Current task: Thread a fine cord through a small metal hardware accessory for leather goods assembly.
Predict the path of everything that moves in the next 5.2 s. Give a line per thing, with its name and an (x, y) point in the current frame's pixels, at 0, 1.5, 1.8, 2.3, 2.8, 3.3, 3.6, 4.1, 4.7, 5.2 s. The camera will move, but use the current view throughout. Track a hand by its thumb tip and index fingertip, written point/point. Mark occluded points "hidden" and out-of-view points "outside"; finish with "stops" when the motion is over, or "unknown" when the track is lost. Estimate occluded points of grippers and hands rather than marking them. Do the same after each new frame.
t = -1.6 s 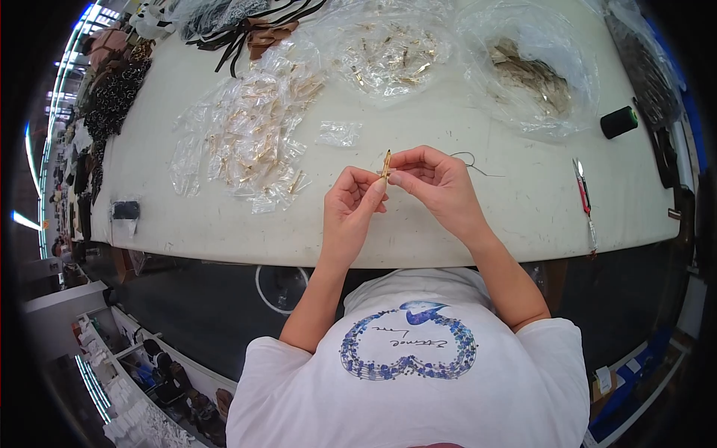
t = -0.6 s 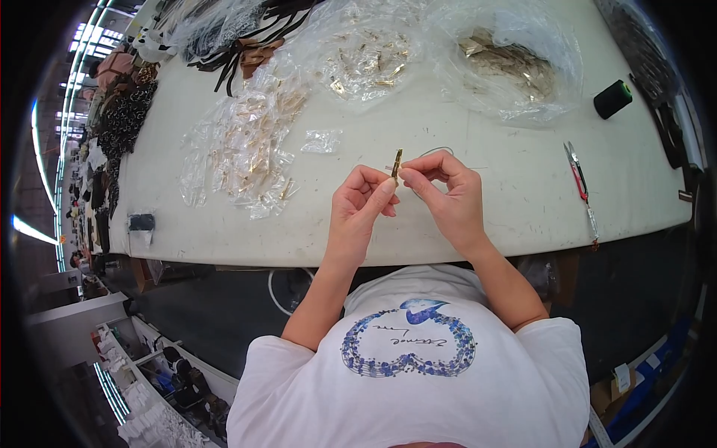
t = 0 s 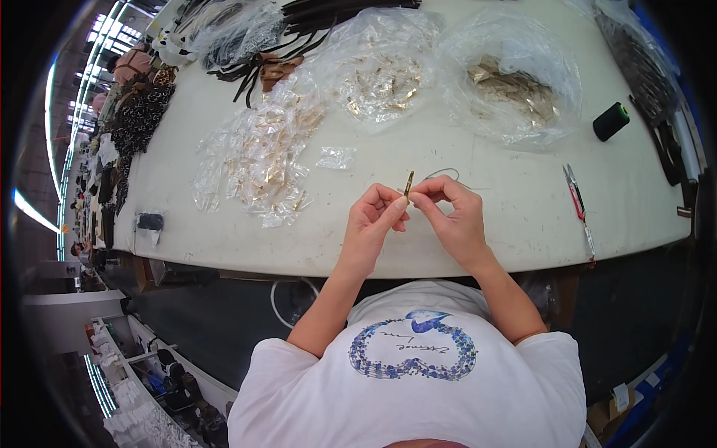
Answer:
small gold metal hardware piece: (408, 185) (404, 147) (401, 176) (396, 180) stops
thin black cord: (450, 174) (450, 174) (426, 203) (435, 163) (422, 148) (418, 158) (417, 165) (417, 172) stops
left hand: (403, 202)/(403, 205) (392, 160)/(390, 164) (389, 190)/(380, 189) (371, 146)/(370, 150) (406, 142)/(416, 143) (387, 145)/(394, 150) (390, 160)/(394, 166) (402, 170)/(402, 174) (403, 163)/(405, 156) (406, 165)/(410, 155)
right hand: (416, 199)/(418, 194) (442, 147)/(443, 139) (432, 202)/(432, 197) (433, 168)/(438, 168) (427, 164)/(431, 160) (431, 148)/(434, 146) (422, 156)/(415, 142) (425, 159)/(427, 156) (421, 168)/(427, 166) (420, 159)/(418, 161)

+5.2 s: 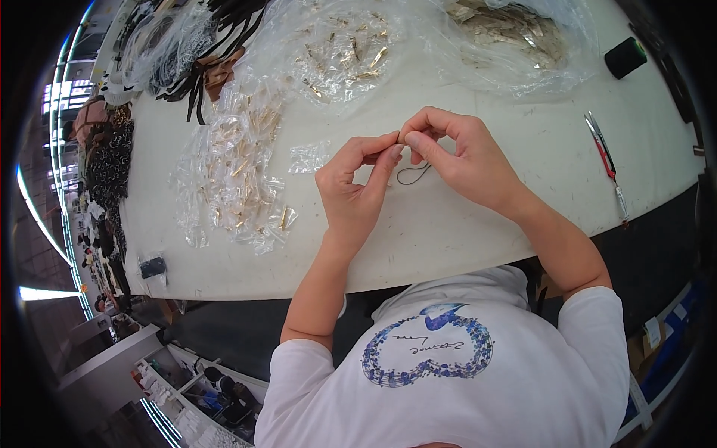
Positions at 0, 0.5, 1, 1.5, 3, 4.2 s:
left hand: (393, 150)/(395, 136) (389, 155)/(397, 153) (389, 165)/(397, 167) (383, 166)/(391, 168) (394, 154)/(394, 145) (396, 150)/(400, 142)
right hand: (411, 141)/(407, 142) (413, 142)/(404, 137) (416, 160)/(407, 156) (411, 160)/(404, 152) (411, 154)/(418, 145) (414, 157)/(422, 147)

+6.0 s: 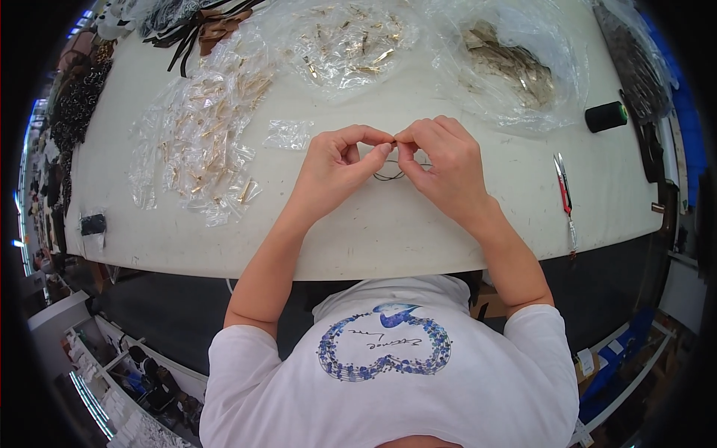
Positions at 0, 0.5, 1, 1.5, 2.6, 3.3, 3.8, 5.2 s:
thin black cord: (389, 172) (390, 169) (380, 161) (390, 163) (392, 171) (389, 160) (370, 146) (386, 166)
left hand: (385, 152)/(388, 144) (379, 139)/(387, 136) (349, 117)/(365, 115) (379, 143)/(383, 143) (381, 151)/(383, 150) (370, 126)/(378, 128) (331, 109)/(340, 112) (357, 114)/(363, 114)
right hand: (407, 147)/(412, 147) (411, 140)/(406, 120) (387, 157)/(380, 134) (399, 143)/(394, 129) (397, 148)/(400, 143) (406, 128)/(398, 104) (381, 165)/(367, 159) (400, 120)/(385, 102)

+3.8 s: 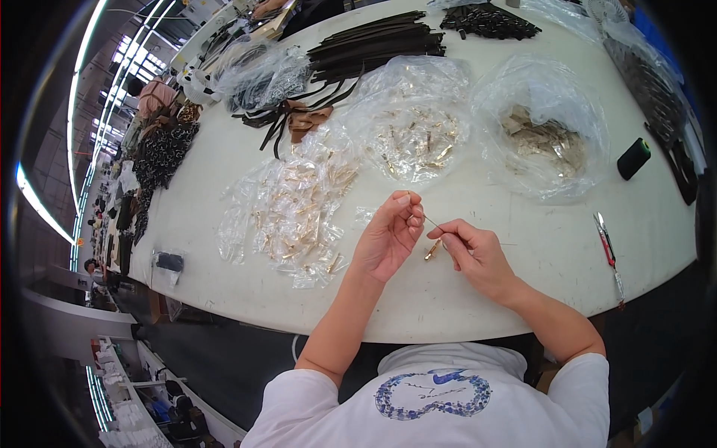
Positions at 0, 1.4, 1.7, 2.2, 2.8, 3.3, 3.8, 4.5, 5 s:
thin black cord: (436, 225) (448, 239) (456, 242) (452, 239) (453, 237) (452, 246) (452, 240) (466, 253) (455, 236)
left hand: (406, 195)/(412, 198) (425, 198)/(429, 199) (457, 211)/(458, 213) (449, 216)/(452, 217) (445, 223)/(447, 216) (444, 231)/(442, 229) (444, 220)/(444, 215) (460, 231)/(452, 231) (447, 213)/(450, 210)
right hand: (445, 240)/(434, 236) (455, 201)/(444, 188) (469, 210)/(466, 204) (469, 207)/(464, 203) (456, 213)/(452, 205) (457, 222)/(461, 221) (463, 211)/(465, 205) (463, 221)/(462, 220) (467, 200)/(462, 194)

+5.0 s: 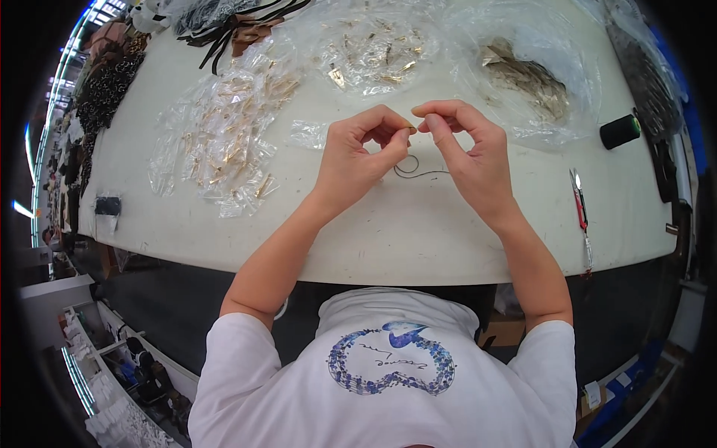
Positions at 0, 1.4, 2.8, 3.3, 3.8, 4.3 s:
thin black cord: (408, 167) (420, 176) (381, 137) (368, 155) (369, 149) (416, 163)
left hand: (400, 139)/(404, 136) (408, 165)/(402, 163) (327, 91)/(341, 90) (342, 102)/(348, 109) (342, 94)/(351, 98) (328, 98)/(333, 104)
right hand: (427, 125)/(422, 117) (422, 155)/(422, 149) (395, 165)/(380, 142) (402, 178)/(383, 170) (394, 177)/(380, 168) (387, 189)/(377, 179)

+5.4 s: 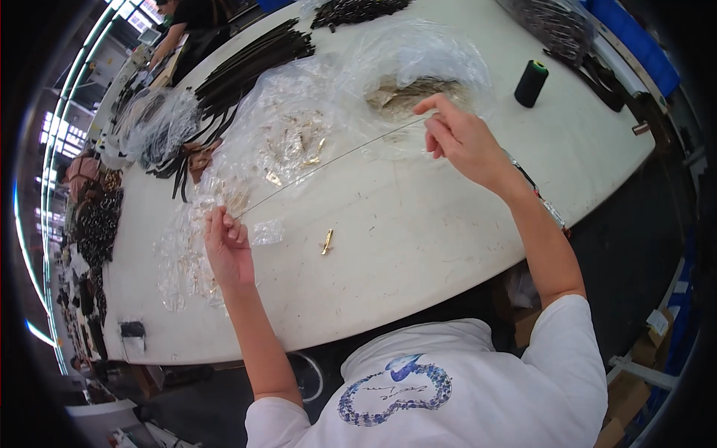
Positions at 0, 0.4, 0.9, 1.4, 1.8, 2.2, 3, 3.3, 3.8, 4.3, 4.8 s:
small gold metal hardware piece: (327, 242) (327, 242) (327, 242) (327, 241) (330, 218) (334, 211) (347, 220) (343, 216) (351, 207) (353, 206) (343, 201)
thin black cord: (330, 161) (308, 167) (330, 142) (552, 135) (429, 191) (420, 186) (424, 174) (429, 170) stops
left hand: (213, 213)/(218, 210) (217, 212)/(221, 211) (250, 192)/(256, 192) (328, 246)/(320, 236) (334, 233)/(327, 219) (339, 219)/(326, 198) (343, 232)/(346, 233) (338, 229)/(341, 231) (346, 224)/(349, 226) (351, 220)/(353, 224) (340, 217)/(343, 217)
right hand: (432, 122)/(422, 123) (443, 113)/(441, 113) (483, 54)/(477, 52) (596, 15)/(581, 7) (351, 188)/(352, 190) (347, 195)/(351, 202) (348, 206)/(352, 211) (357, 188)/(362, 192) (390, 96)/(390, 93) (385, 99)/(388, 93) (409, 86)/(415, 85)

